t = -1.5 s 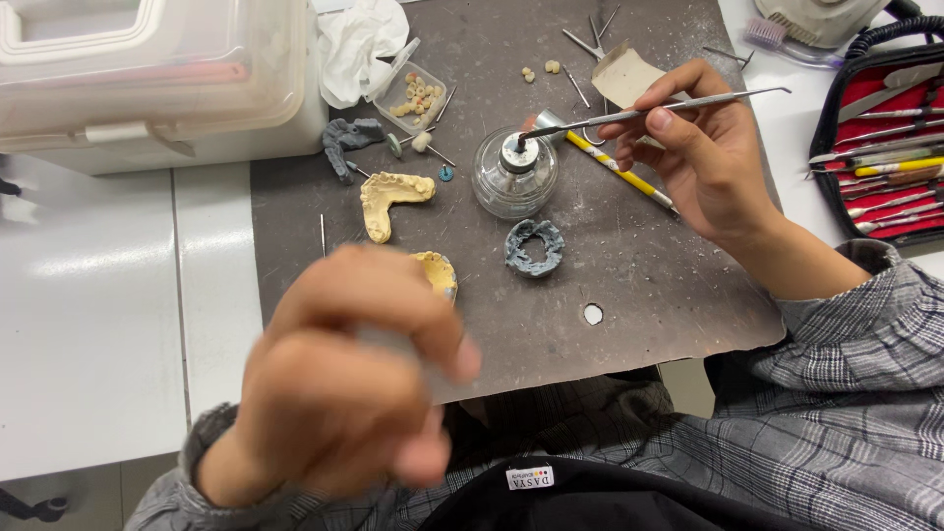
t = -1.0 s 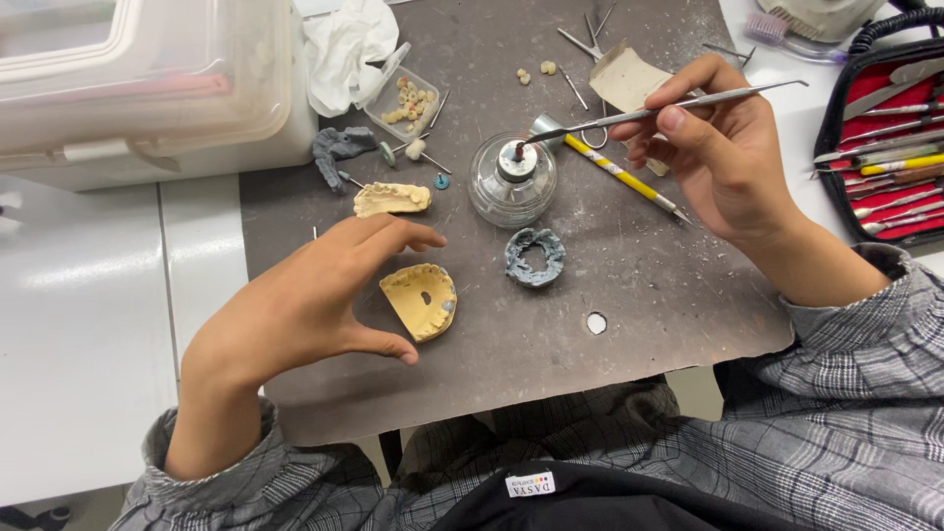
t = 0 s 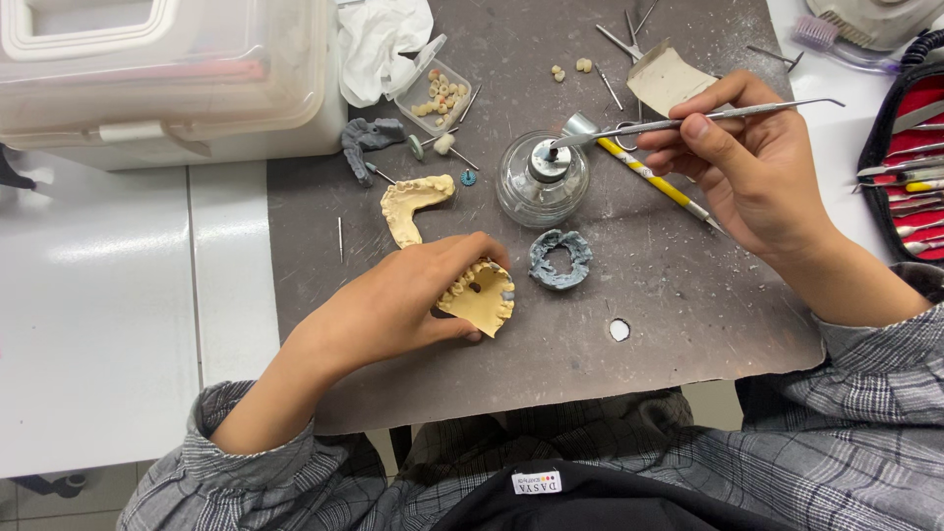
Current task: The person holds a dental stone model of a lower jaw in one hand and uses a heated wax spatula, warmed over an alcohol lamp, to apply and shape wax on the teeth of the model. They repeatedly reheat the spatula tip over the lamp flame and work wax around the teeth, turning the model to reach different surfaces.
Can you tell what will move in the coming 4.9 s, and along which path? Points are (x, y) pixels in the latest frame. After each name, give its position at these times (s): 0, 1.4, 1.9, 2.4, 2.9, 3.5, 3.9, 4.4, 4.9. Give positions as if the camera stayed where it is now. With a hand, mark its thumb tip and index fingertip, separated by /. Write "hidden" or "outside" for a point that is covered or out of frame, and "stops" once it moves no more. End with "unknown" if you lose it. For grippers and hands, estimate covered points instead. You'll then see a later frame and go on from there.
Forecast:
yellow dental stone model with a hole and blue wax: (478, 298) (506, 326) (508, 327) (526, 309) (520, 289) stops
metal wax spatula: (699, 118) (640, 178) (644, 177) (672, 194) (691, 197) (697, 201) stops
left hand: (482, 340)/(496, 265) (514, 372)/(518, 291) (519, 375)/(526, 289) (543, 364)/(535, 276) (538, 343)/(530, 254) stops
right hand: (697, 122)/(690, 121) (633, 184)/(641, 176) (637, 178)/(645, 171) (671, 196)/(681, 177) (681, 206)/(698, 179) (685, 212)/(704, 184) stops

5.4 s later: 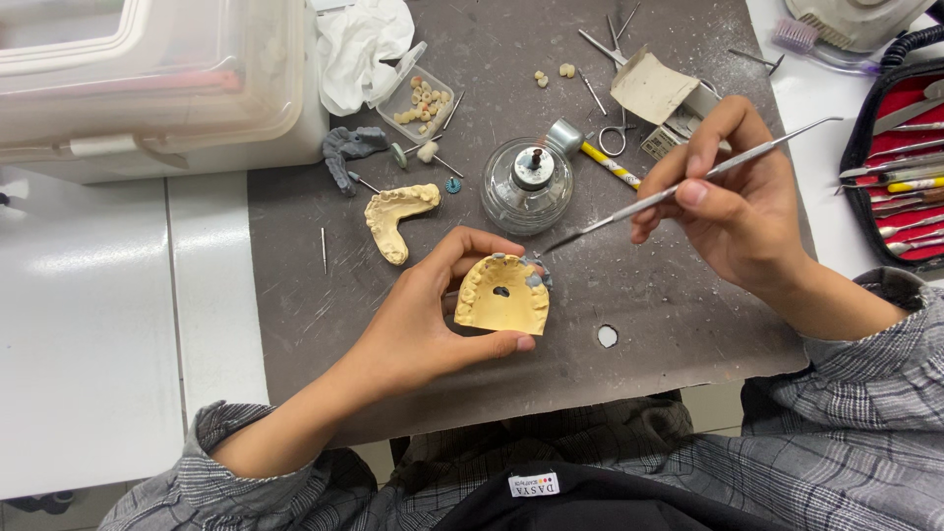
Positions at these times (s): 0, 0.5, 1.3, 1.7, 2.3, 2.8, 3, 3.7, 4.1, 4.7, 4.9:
yellow dental stone model with a hole and blue wax: (501, 295) (499, 295) (532, 360) (531, 397) (525, 301) (522, 299) (527, 302) (499, 263) (510, 285) (503, 273) (505, 269)
metal wax spatula: (687, 184) (691, 131) (681, 142) (681, 143) (682, 142) (679, 140) (674, 138) (646, 186) (639, 185) (643, 180) (665, 139)
left hand: (525, 347)/(513, 256) (528, 341)/(515, 253) (500, 290)/(551, 320) (515, 340)/(550, 355) (512, 354)/(543, 248) (515, 362)/(530, 250) (522, 364)/(537, 255) (502, 320)/(489, 219) (514, 336)/(507, 245) (507, 324)/(499, 234) (514, 320)/(496, 231)
right hand: (688, 181)/(705, 165) (697, 133)/(709, 126) (688, 140)/(695, 140) (691, 143)/(699, 142) (692, 136)/(697, 142) (690, 134)/(695, 139) (689, 131)/(691, 131) (632, 192)/(648, 180) (627, 188)/(639, 178) (641, 173)/(652, 170) (672, 137)/(683, 146)

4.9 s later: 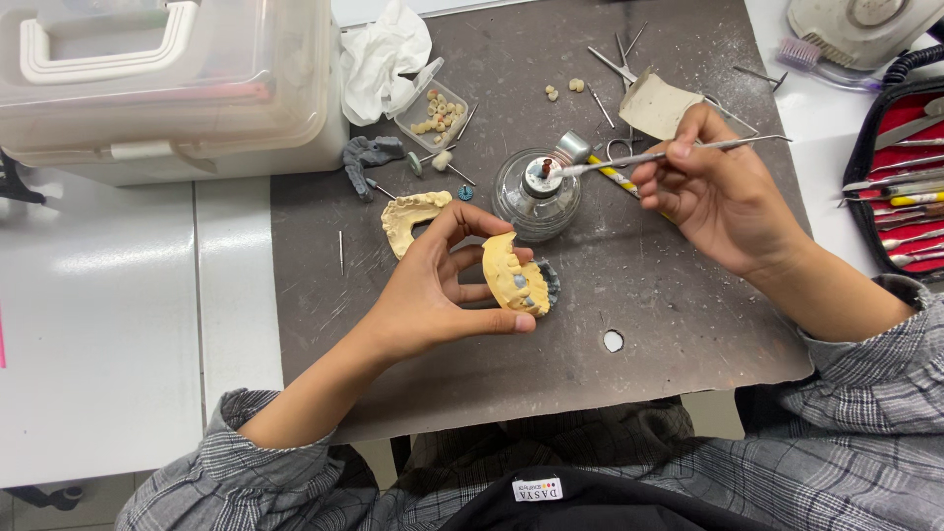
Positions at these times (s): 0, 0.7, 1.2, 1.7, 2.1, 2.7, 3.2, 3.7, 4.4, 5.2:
metal wax spatula: (673, 152) (696, 230) (698, 231) (695, 237) stops
right hand: (679, 150)/(691, 159) (685, 233)/(709, 212) (686, 238)/(708, 212) (685, 242)/(707, 214) stops

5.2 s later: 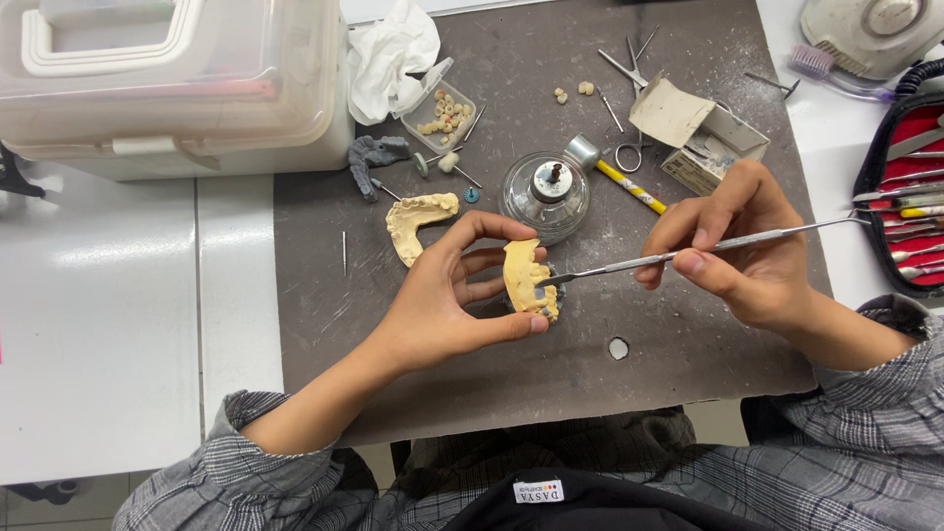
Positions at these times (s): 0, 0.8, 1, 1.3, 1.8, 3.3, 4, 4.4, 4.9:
yellow dental stone model with a hole and blue wax: (528, 280) (526, 276) (526, 276) (524, 274) (526, 276) (473, 253) (495, 266) (495, 265) (519, 289)
metal wax spatula: (699, 249) (704, 261) (702, 265) (706, 260) (700, 261) (686, 173) (662, 202) (660, 201) (702, 233)
left hand: (539, 327)/(527, 242) (538, 324)/(524, 237) (536, 323)/(524, 236) (533, 318)/(523, 234) (534, 318)/(520, 234) (427, 192)/(516, 186) (469, 222)/(531, 210) (469, 224)/(531, 210) (492, 228)/(561, 238)
right hand: (687, 253)/(711, 227) (688, 264)/(719, 239) (686, 266)/(720, 242) (689, 265)/(720, 238) (689, 262)/(722, 235) (697, 169)/(707, 172) (648, 206)/(660, 200) (652, 204)/(664, 197) (688, 234)/(718, 215)

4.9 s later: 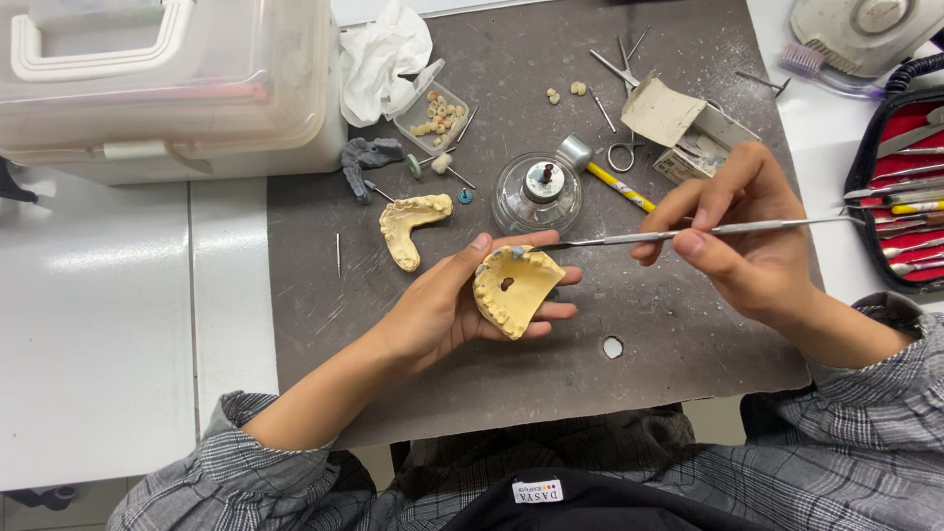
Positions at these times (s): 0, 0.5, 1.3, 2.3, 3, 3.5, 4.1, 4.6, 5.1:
yellow dental stone model with a hole and blue wax: (515, 289) (517, 293) (516, 291) (526, 299) (526, 280) (518, 270) (499, 263) (482, 252) (492, 233)
metal wax spatula: (696, 232) (682, 245) (688, 246) (699, 160) (696, 166) (696, 167) (702, 172) (681, 222) (660, 287)
left hand: (487, 229)/(556, 238) (488, 231)/(557, 242) (489, 230)/(557, 244) (496, 277)/(567, 252) (495, 245)/(561, 227) (503, 250)/(556, 225) (538, 316)/(537, 224) (527, 290)/(482, 218) (531, 279)/(497, 208)
right hand: (683, 233)/(712, 213) (662, 251)/(689, 227) (664, 250)/(691, 226) (704, 158)/(718, 155) (697, 158)/(710, 160) (697, 158)/(710, 160) (697, 166)/(712, 168) (654, 236)/(674, 218) (745, 329)/(653, 256)

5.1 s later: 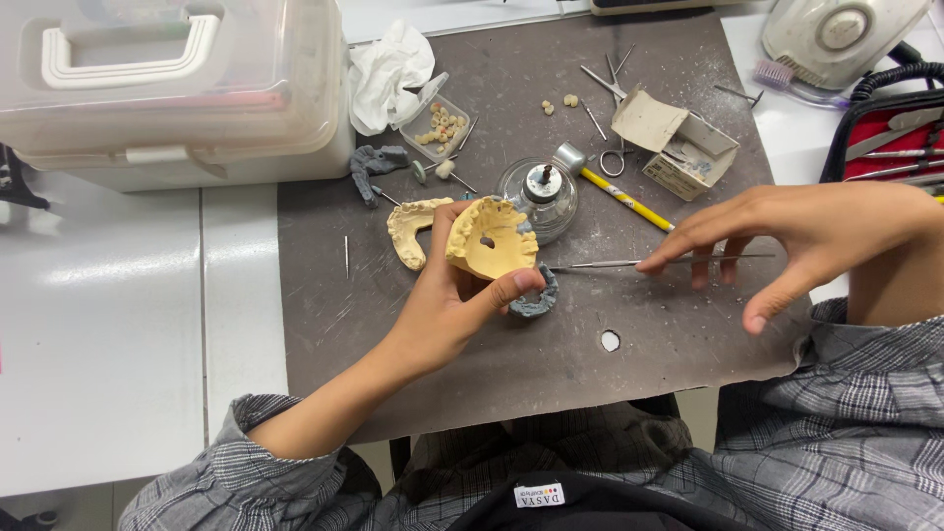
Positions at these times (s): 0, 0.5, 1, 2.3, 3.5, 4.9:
yellow dental stone model with a hole and blue wax: (491, 239) (521, 271) (524, 284) (545, 298) (541, 298) (542, 306)
yellow-handled craft knife: (631, 204) (637, 200) (705, 208) (708, 303) (723, 331) (732, 311)
left hand: (529, 281)/(495, 216) (558, 327)/(536, 223) (558, 340)/(538, 234) (575, 356)/(562, 248) (573, 357)/(557, 248) (575, 372)/(556, 255)
right hand: (735, 329)/(645, 261) (654, 227)/(659, 203) (664, 257)/(692, 210) (622, 324)/(657, 289) (612, 323)/(657, 322) (633, 331)/(676, 301)

